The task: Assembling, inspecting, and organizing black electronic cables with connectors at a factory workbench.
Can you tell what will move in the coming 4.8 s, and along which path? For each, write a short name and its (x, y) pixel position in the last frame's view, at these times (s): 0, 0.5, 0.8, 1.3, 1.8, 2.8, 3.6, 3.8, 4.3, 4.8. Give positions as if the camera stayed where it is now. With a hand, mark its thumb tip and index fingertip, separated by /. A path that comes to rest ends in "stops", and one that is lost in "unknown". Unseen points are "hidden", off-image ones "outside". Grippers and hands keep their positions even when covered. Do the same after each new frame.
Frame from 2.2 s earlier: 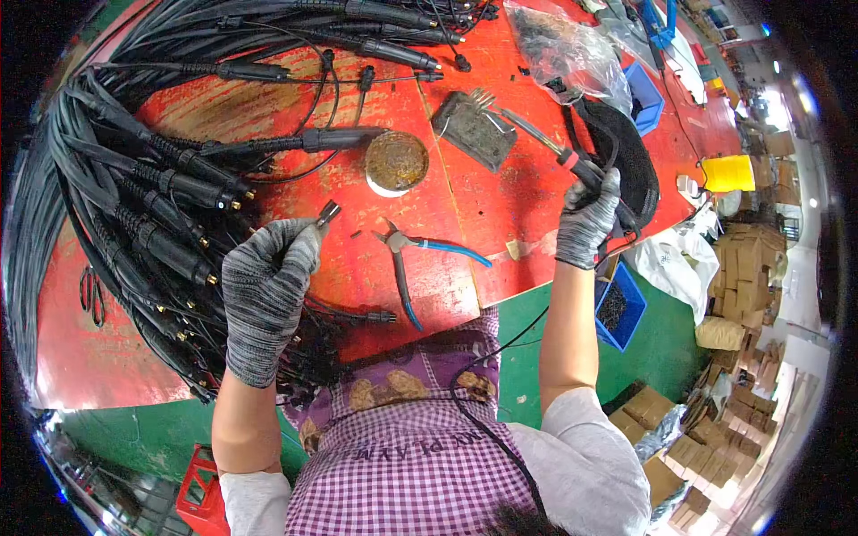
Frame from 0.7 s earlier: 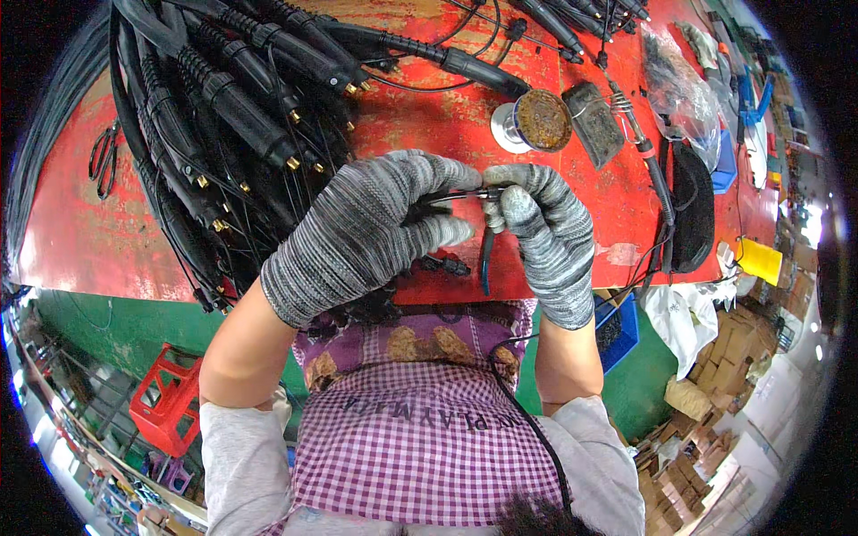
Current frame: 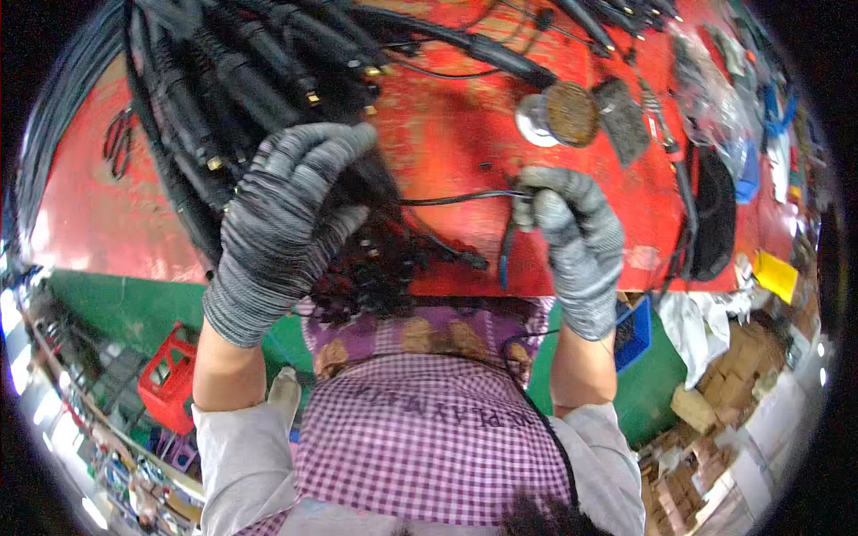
thin black cable with connector: (520, 194) (523, 221) (539, 240) (524, 254) (530, 265) (516, 257) (502, 265) (500, 266) (496, 267) (496, 271)
left hand: (348, 207)/(366, 137) (353, 156)/(376, 136) (396, 197)/(407, 168) (501, 267)/(514, 236) (508, 272)/(524, 238) (482, 269)/(502, 239) (477, 271)/(492, 237) (474, 273)/(490, 239) (470, 278)/(488, 247) (450, 274)/(483, 260)
right hand: (544, 202)/(529, 182) (540, 234)/(536, 212) (543, 258)/(554, 236) (542, 273)/(555, 261) (528, 278)/(549, 266) (520, 270)/(538, 258) (502, 280)/(525, 264) (498, 283)/(518, 268) (488, 294)/(517, 255) (479, 291)/(502, 266)

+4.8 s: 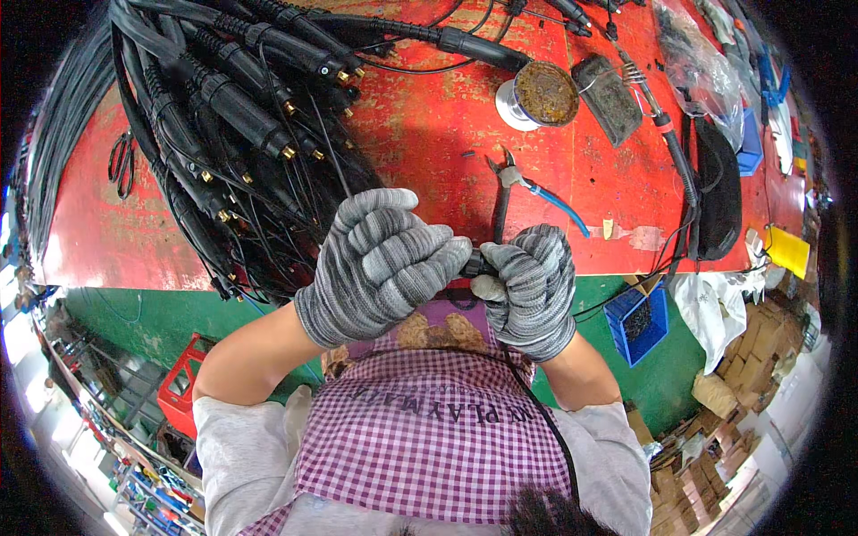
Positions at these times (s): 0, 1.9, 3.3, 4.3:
thin black cable with connector: (475, 263) (434, 266) (432, 277) (438, 286)
left hand: (429, 269)/(458, 252) (414, 271)/(417, 249) (414, 294)/(425, 255) (401, 301)/(418, 268)
right hand: (462, 283)/(480, 257) (435, 283)/(452, 255) (435, 306)/(448, 273) (431, 310)/(448, 280)

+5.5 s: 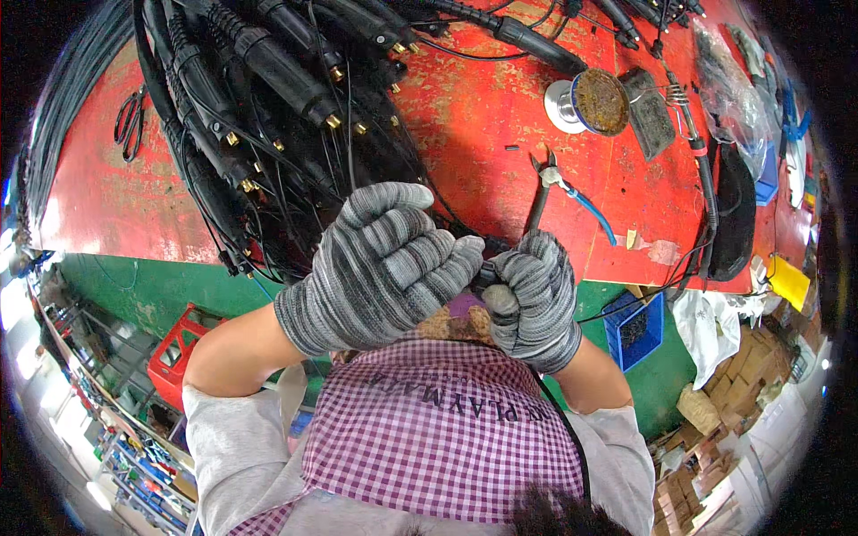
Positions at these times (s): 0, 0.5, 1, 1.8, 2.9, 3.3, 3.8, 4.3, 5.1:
thin black cable with connector: (485, 272) (482, 266) (481, 261) (483, 253) (500, 234) (504, 233) (513, 208) (510, 201) (500, 235)
bunch of black cables with connectors: (292, 123) (292, 123) (292, 123) (292, 123) (292, 123) (292, 123) (292, 123) (292, 123) (330, 170)
left hand: (442, 272)/(477, 252) (433, 262)/(457, 244) (437, 274)/(462, 241) (436, 253)/(468, 231) (458, 255)/(472, 223) (467, 252)/(473, 223) (465, 308)/(480, 297) (298, 291)/(283, 262) (368, 280)/(389, 252)
right hand: (469, 294)/(486, 272) (477, 285)/(491, 263) (474, 280)/(489, 260) (477, 272)/(493, 254) (502, 238)/(497, 245) (512, 228)/(501, 233) (525, 238)/(522, 217) (525, 245)/(526, 239) (589, 218)/(576, 199)

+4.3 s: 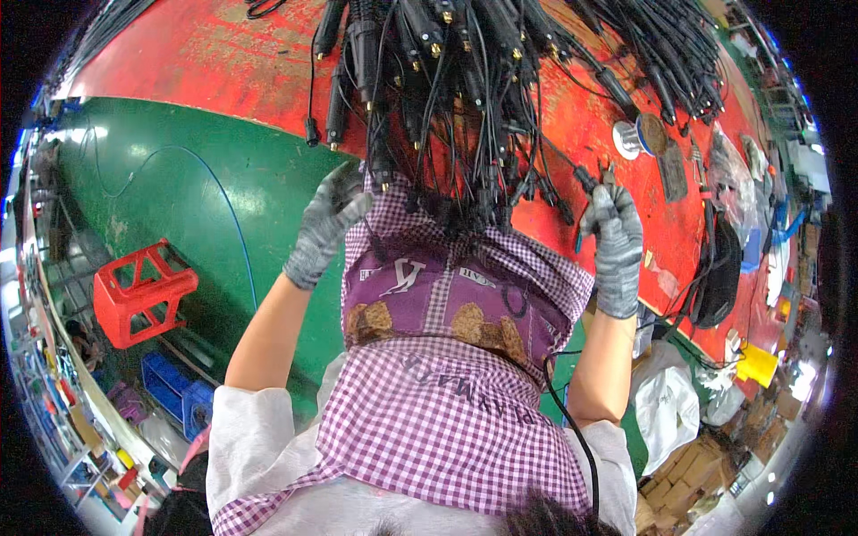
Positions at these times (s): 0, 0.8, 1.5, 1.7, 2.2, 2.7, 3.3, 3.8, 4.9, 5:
thin black cable with connector: (585, 178) (566, 208) hidden hidden hidden hidden hidden hidden hidden hidden
bunch of black cables with connectors: (442, 100) (452, 104) (422, 91) (379, 77) (370, 77) (370, 92) (389, 86) stops
small black connector part: hidden hidden hidden hidden (543, 64) (543, 64) (541, 60) hidden (743, 218) (740, 211)
left hand: (363, 196)/(353, 170) (447, 205)/(464, 198) (381, 166)/(418, 177) (305, 154)/(340, 158) (290, 185)/(309, 195) (280, 205)/(259, 197) (504, 55)/(516, 49) (495, 47)/(516, 45) (576, 24)/(599, 30) (582, 36)/(605, 41)
right hand: (605, 193)/(599, 199) (637, 204)/(626, 195) (453, 134)/(442, 138) (386, 144)/(384, 142) (396, 191)/(423, 178) (488, 216)/(500, 191) (504, 77)/(524, 66) (509, 102)/(511, 93) (732, 229)/(727, 236) (732, 256)/(726, 264)

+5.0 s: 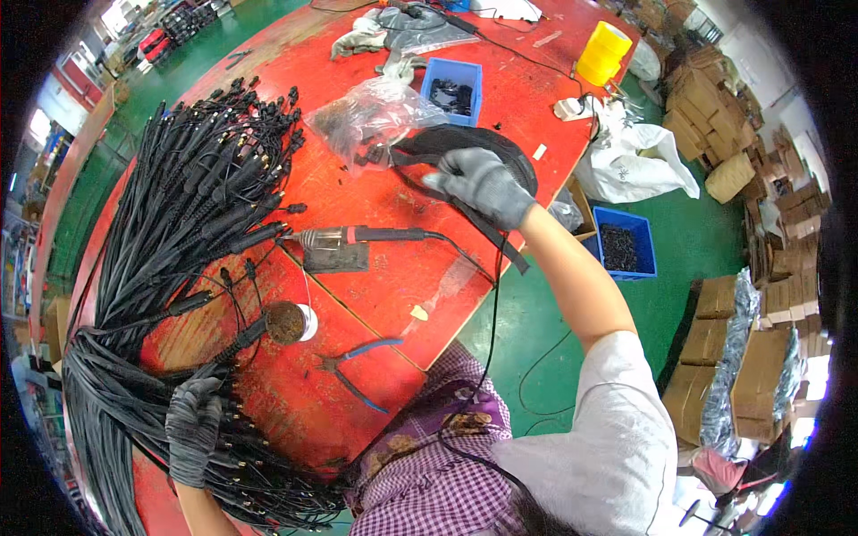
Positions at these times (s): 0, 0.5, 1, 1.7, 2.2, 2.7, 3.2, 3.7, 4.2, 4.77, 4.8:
bunch of black cables with connectors: (241, 462) (241, 462) (241, 462) (241, 462) (241, 462) (241, 462) (241, 462) (241, 462) (241, 462) (263, 482) (263, 484)
black cable with thick gold-tipped plug: (248, 335) (248, 335) (248, 335) (269, 305) (271, 296) (154, 232) (218, 384) (245, 462) (273, 389) stops
left hand: (211, 405)/(209, 388) outside/(302, 526) outside outside (288, 535)/(285, 530) (294, 535)/(289, 530) (300, 517)/(293, 510) outside/(285, 528) (283, 510)/(286, 477) (320, 516)/(311, 493) (320, 519)/(312, 497)
right hand: (432, 181)/(446, 183) (495, 354)/(496, 351) unknown

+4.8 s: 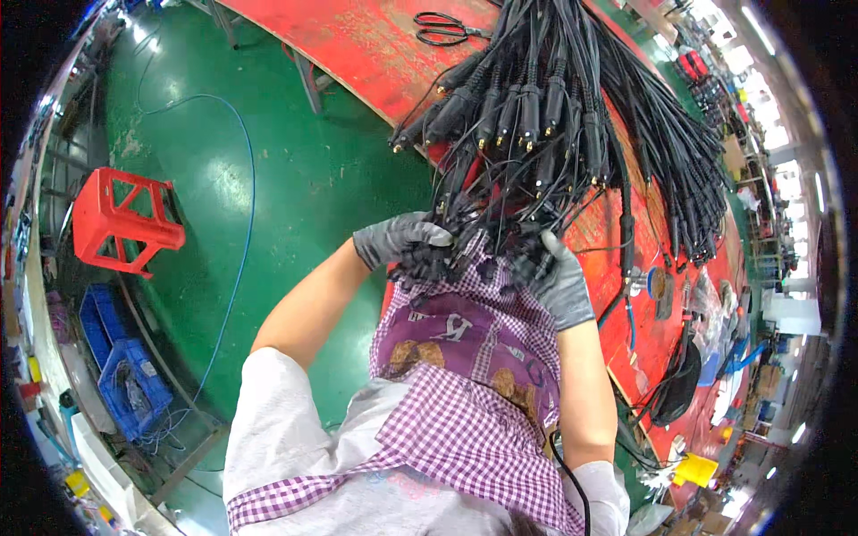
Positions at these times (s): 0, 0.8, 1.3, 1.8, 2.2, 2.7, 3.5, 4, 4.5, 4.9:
blue-handled cutting pliers: (626, 291) (626, 291) (626, 291) (626, 291) (626, 291) (626, 291) (626, 291) (626, 291) (626, 291) (634, 323)
bunch of black cables with connectors: (499, 167) (494, 145) (488, 158) (485, 165) (496, 157) (502, 172) (522, 126) stops
left hand: (447, 239)/(463, 230) (386, 196)/(388, 211) (345, 93)/(350, 112) (291, 60)/(295, 74) (318, 126)/(317, 128) (321, 175)/(327, 166) (598, 221)/(620, 199) (616, 292)/(639, 254) (569, 336)/(575, 311) (555, 346)/(567, 333)
right hand: (546, 232)/(533, 227) (473, 182)/(487, 166) (543, 63)/(537, 69) (461, 123)/(446, 122) (524, 240)/(519, 195) (591, 244)/(583, 225) (578, 413)/(577, 394) (627, 310)/(667, 308) (612, 339)/(634, 334) (628, 365)/(628, 369)

